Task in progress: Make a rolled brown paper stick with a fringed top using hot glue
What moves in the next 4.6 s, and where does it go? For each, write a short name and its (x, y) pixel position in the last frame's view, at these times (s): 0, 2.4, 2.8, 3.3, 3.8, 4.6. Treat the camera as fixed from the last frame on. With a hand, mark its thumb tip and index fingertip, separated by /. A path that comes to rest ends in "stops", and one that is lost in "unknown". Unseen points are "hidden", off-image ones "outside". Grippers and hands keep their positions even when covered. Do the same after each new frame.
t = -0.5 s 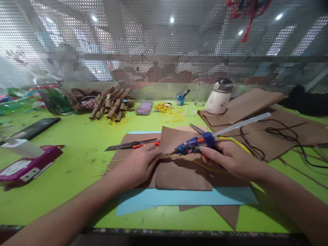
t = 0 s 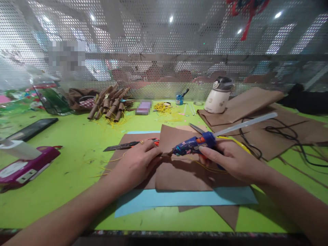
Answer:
blue hot glue gun: (197, 144) (211, 131) (195, 130) (202, 131) (205, 141) (201, 146)
fringed brown paper piece with yellow strings: (165, 155) hidden (173, 168) (166, 155) (167, 154) (169, 159)
right hand: (200, 150)/(208, 165) (208, 130)/(206, 139) (197, 130)/(193, 138) (203, 132)/(199, 139) (208, 145)/(213, 165) (203, 154)/(212, 165)

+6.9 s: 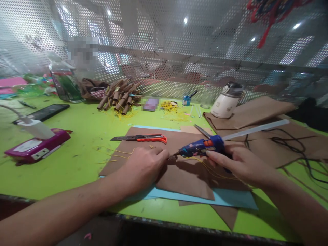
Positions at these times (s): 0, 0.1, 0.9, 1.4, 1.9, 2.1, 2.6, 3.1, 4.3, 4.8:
blue hot glue gun: (205, 146) (206, 147) (204, 146) (206, 146) (220, 127) (219, 126) (224, 126) (217, 116) (212, 131) (217, 128)
right hand: (207, 156)/(213, 167) (208, 155)/(212, 166) (206, 153)/(220, 168) (209, 152)/(221, 167) (219, 131)/(217, 135) (215, 132)/(216, 127) (232, 133)/(227, 127) (216, 116)/(218, 112) (215, 139)/(218, 134) (216, 137)/(222, 131)

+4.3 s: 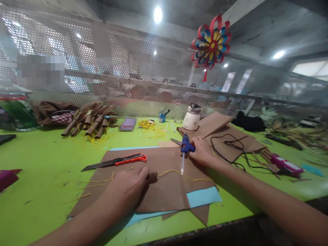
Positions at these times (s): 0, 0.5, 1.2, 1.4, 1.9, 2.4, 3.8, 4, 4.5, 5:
blue hot glue gun: (186, 144) (190, 141) (193, 145) stops
brown paper wrapping sheet: (165, 186) (165, 186) (165, 186) (165, 186) (165, 180) (164, 180) (158, 174) (157, 172) stops
fringed brown paper piece with yellow strings: (153, 176) (153, 175) (155, 170) (153, 169) (150, 166) (152, 179) (147, 184) hidden hidden hidden
left hand: (146, 178)/(145, 181) (146, 178)/(144, 180) (150, 176)/(147, 175) (150, 174)/(149, 170) (149, 172)/(146, 173) (147, 185)/(145, 185) (144, 189)/(142, 194) (144, 189)/(144, 192) (146, 186)/(147, 185) (151, 188)/(148, 191)
right hand: (190, 150)/(191, 146) (190, 149)/(194, 143) (183, 158)/(181, 157) (172, 194)/(171, 188) (181, 192)/(176, 199) (179, 190)/(177, 197) (165, 182)/(167, 189) (163, 178)/(166, 185) (163, 178)/(166, 184) (163, 178)/(165, 183)

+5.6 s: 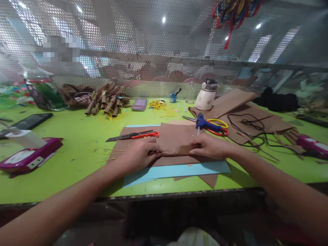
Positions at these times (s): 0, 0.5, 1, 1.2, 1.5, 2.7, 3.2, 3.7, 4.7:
right hand: (190, 153)/(193, 154) (176, 158)/(174, 157) (175, 154)/(177, 156) (176, 155)/(178, 158) (178, 155)/(179, 157) (182, 151)/(188, 158) (187, 154)/(200, 159) (181, 155)/(180, 157) (180, 150)/(181, 155)

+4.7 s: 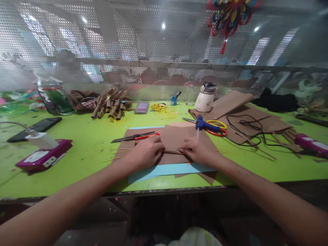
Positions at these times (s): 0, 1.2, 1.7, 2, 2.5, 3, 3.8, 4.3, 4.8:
left hand: (164, 151)/(165, 154) (160, 149)/(157, 154) (162, 148)/(160, 152) (161, 146)/(163, 145) (162, 152)/(158, 155) (162, 151)/(158, 155) (159, 147)/(159, 150) (160, 147)/(162, 144) (160, 144)/(162, 146)
right hand: (181, 149)/(182, 154) (186, 148)/(190, 153) (188, 146)/(189, 152) (186, 149)/(186, 151) (186, 150)/(186, 152) (190, 150)/(188, 150) (189, 148)/(188, 149) (187, 144)/(188, 149) (188, 144)/(186, 147)

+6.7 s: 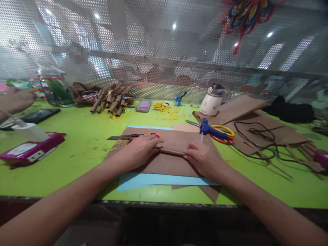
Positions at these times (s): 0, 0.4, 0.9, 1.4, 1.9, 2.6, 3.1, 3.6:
brown paper wrapping sheet: (173, 151) (171, 153) (171, 154) (169, 153) (169, 149) (170, 147) (163, 150) (163, 156)
right hand: (185, 155)/(187, 159) (185, 155)/(183, 156) (186, 157)/(188, 161) (183, 157)/(183, 161) (181, 153)/(182, 155) (184, 148)/(180, 148) (185, 150)/(177, 143) (190, 144)/(180, 137)

